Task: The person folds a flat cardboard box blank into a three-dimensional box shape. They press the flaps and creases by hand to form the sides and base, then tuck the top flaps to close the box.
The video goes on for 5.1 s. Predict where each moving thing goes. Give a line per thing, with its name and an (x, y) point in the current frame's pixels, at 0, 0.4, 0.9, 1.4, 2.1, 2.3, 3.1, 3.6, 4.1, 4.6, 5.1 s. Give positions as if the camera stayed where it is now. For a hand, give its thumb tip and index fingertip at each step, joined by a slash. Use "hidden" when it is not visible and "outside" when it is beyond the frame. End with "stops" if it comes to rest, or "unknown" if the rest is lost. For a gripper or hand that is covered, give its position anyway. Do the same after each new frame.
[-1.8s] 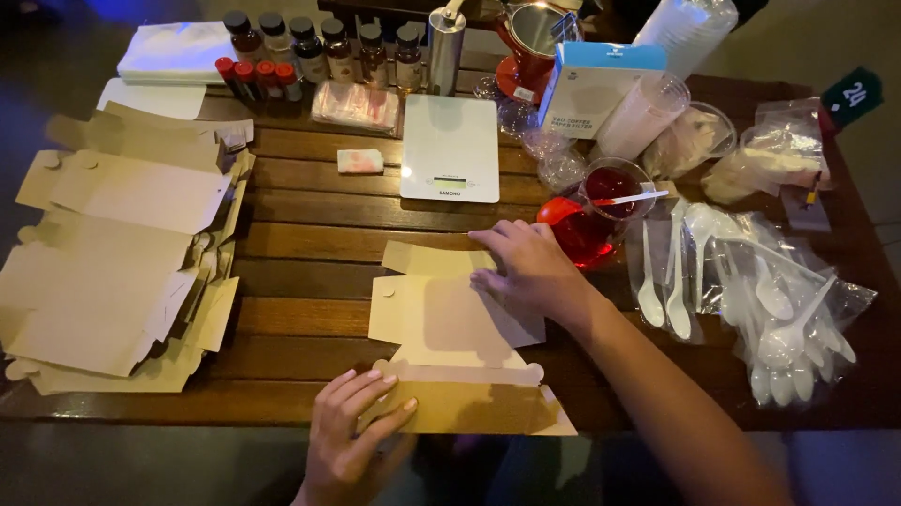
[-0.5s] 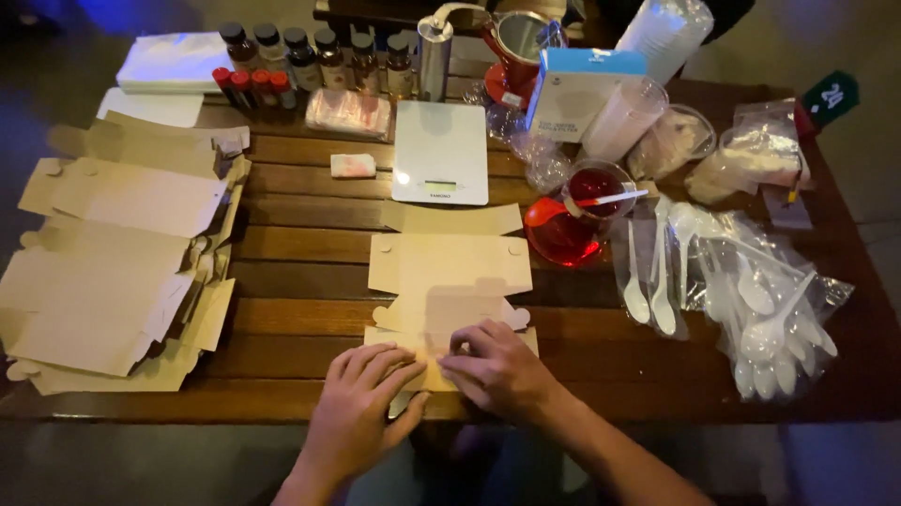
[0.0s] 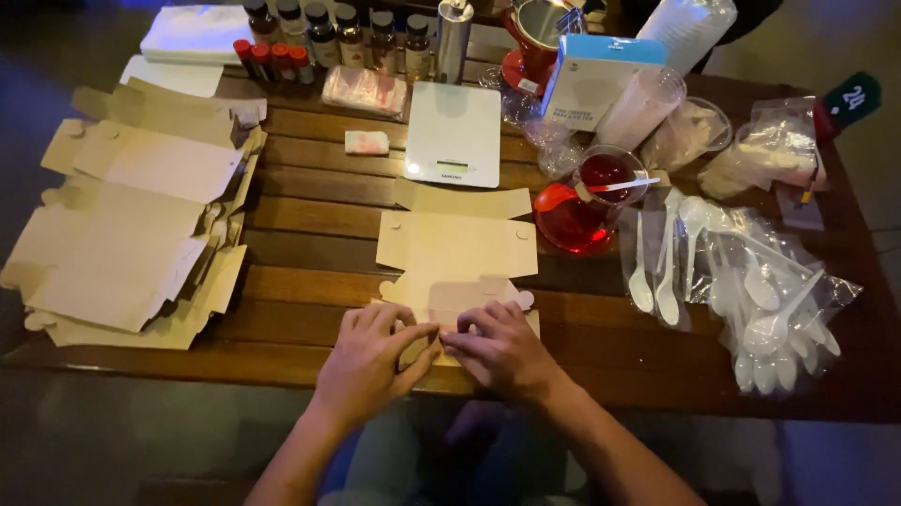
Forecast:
left hand: (435, 353)/(436, 329) (434, 353)/(434, 333) (440, 360)/(433, 336) (433, 357)/(428, 334) (416, 366)/(418, 349) (414, 367)/(419, 346) (427, 403)/(427, 360) (413, 361)/(416, 342) (411, 360)/(420, 342) (464, 410)/(466, 357) (406, 364)/(413, 327)
right hand: (452, 355)/(445, 336) (492, 351)/(493, 349) (488, 366)/(492, 361) (455, 356)/(455, 349) (448, 360)/(446, 351) (439, 360)/(434, 351) (468, 362)/(465, 355) (456, 357)/(458, 352) (482, 357)/(476, 351) (482, 358)/(479, 349) (465, 356)/(467, 351)

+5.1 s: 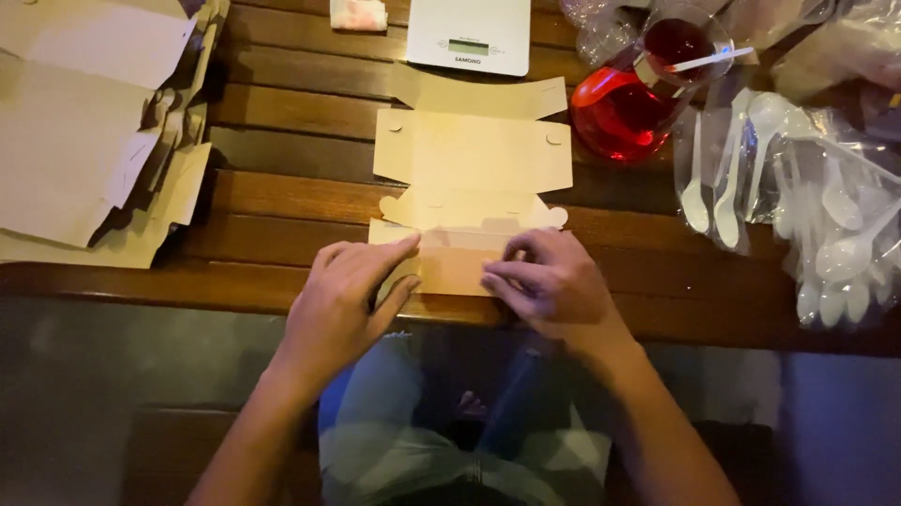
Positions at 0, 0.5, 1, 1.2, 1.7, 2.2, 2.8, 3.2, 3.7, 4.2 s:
left hand: (413, 288)/(422, 243) (408, 287)/(417, 234) (409, 288)/(416, 231) (412, 289)/(424, 242) (484, 358)/(469, 274) (429, 324)/(423, 267) (460, 309)/(447, 260) (457, 338)/(449, 268) (409, 280)/(403, 226) (404, 281)/(408, 240)
right hand: (482, 280)/(485, 275) (495, 279)/(491, 271) (473, 277)/(464, 261) (521, 279)/(513, 261) (517, 284)/(512, 263) (452, 281)/(449, 260) (523, 291)/(516, 267) (522, 289)/(517, 267) (436, 280)/(436, 263) (532, 285)/(528, 272)

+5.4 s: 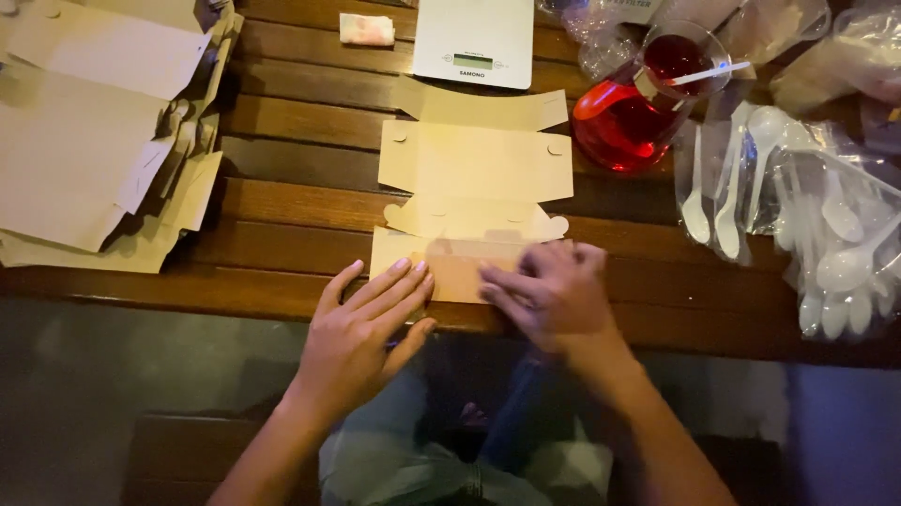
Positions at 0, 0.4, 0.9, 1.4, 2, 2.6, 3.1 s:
flat brown cardboard box blank: (474, 197) (475, 198) (476, 206) (477, 219) (461, 262) (485, 244) (481, 243)
left hand: (433, 321)/(436, 283) (426, 313)/(438, 281) (413, 332)/(434, 292) (414, 338)/(430, 328) (444, 338)/(424, 307) (385, 298)/(382, 269) (356, 227)/(357, 197)
right hand: (487, 287)/(485, 273) (532, 300)/(532, 275) (543, 331)/(548, 311) (552, 371)/(574, 334) (577, 327)/(607, 281) (610, 222)/(633, 181) (598, 229)/(601, 220)

